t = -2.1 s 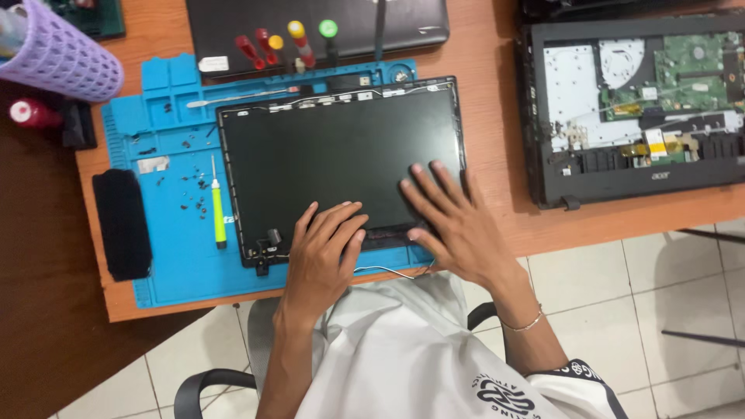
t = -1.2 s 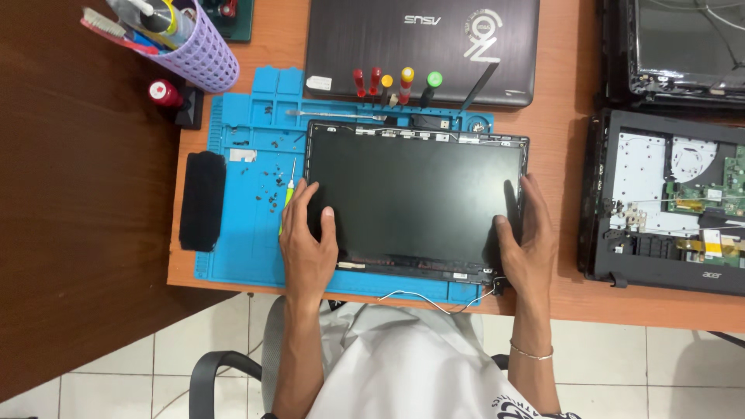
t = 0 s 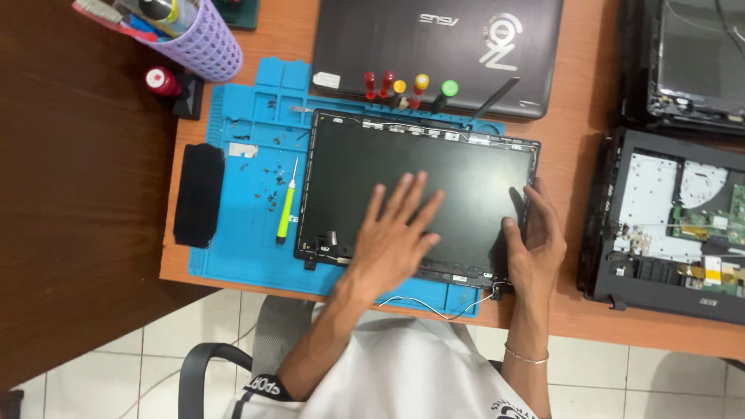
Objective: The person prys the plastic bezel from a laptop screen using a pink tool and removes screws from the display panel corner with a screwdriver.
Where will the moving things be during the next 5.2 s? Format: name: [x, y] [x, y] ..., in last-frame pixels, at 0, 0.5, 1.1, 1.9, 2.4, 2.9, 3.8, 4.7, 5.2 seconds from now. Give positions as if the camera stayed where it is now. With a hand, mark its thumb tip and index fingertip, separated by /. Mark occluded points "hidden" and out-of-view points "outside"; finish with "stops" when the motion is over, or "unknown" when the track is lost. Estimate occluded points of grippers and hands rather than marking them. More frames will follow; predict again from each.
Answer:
pink toothbrush: [121, 26] [121, 26] [121, 26] [300, 102] [239, 63] [236, 129] [247, 108] [239, 103] [236, 102]
left hand: [437, 236]/[440, 190] [411, 224]/[409, 176] [361, 194]/[361, 193] [340, 137]/[329, 118] [289, 109]/[282, 99] [321, 160]/[321, 157] [308, 145]/[317, 133] [297, 144]/[311, 131] [295, 144]/[305, 129]
right hand: [506, 216]/[526, 183] [494, 220]/[512, 183] [433, 198]/[440, 195] [418, 213]/[424, 180] [405, 204]/[406, 171] [391, 195]/[396, 161] [365, 177]/[367, 137] stops

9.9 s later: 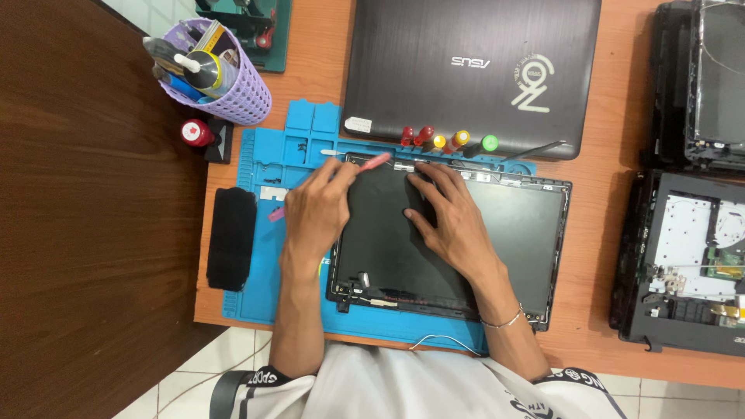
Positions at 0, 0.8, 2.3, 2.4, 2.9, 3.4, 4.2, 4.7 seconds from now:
pink toothbrush: [329, 187] [320, 186] [330, 192] [321, 190] [310, 189] [306, 194] [304, 194] [298, 193]
left hand: [347, 179]/[355, 173] [339, 177]/[344, 174] [353, 182]/[353, 180] [339, 178]/[342, 177] [331, 177]/[333, 175] [327, 182]/[329, 180] [320, 181]/[325, 181] [318, 178]/[321, 179]

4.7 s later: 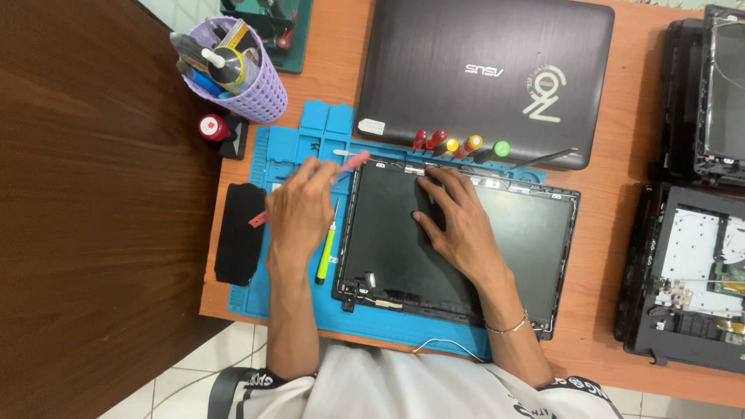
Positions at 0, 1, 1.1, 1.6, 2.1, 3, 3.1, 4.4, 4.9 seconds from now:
pink toothbrush: [310, 189] [306, 184] [312, 192] [303, 186] [311, 191] [326, 185] [328, 185] [335, 186] [307, 189]
left hand: [329, 175]/[333, 175] [323, 176]/[329, 169] [333, 183]/[336, 179] [320, 174]/[322, 170] [330, 177]/[330, 174] [339, 181]/[351, 166] [342, 182]/[354, 168] [356, 178]/[361, 171] [325, 181]/[327, 176]

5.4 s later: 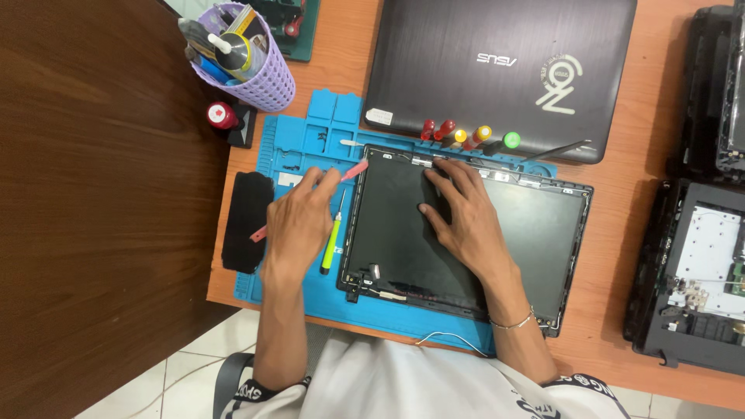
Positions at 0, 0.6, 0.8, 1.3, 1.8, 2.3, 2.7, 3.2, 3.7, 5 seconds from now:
pink toothbrush: [310, 200] [319, 191] [317, 192] [330, 192] [339, 183] [338, 159] [341, 155] stops
left hand: [324, 193]/[332, 181] [335, 181]/[337, 177] [332, 184]/[337, 177] [337, 190]/[345, 174] [347, 184]/[360, 167] [346, 165]/[363, 158] [348, 162]/[365, 158] [352, 155]/[368, 150] [359, 160]/[370, 156] [353, 160]/[368, 153]

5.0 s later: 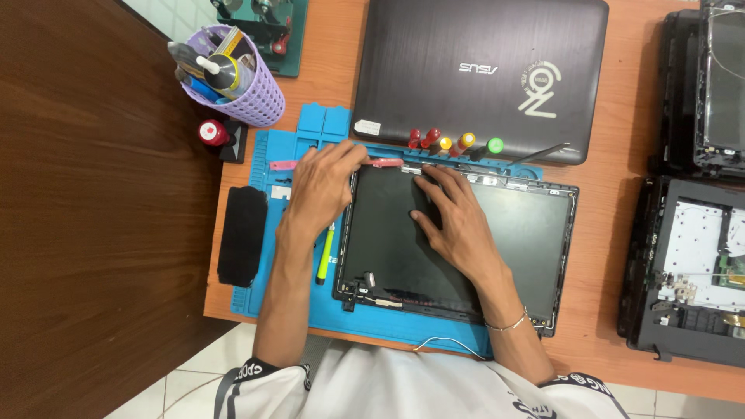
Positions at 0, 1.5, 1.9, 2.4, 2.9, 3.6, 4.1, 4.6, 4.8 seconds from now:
pink toothbrush: [336, 164] [328, 174] [326, 174] [336, 173] [309, 178] [307, 192] [304, 234] [315, 240] [310, 242]
left hand: [344, 170]/[359, 163] [337, 180]/[354, 161] [335, 173]/[349, 162] [351, 170]/[357, 166] [319, 176]/[331, 167] [319, 185]/[326, 177] [313, 231]/[319, 215] [323, 233]/[325, 219] [318, 241]/[321, 221]

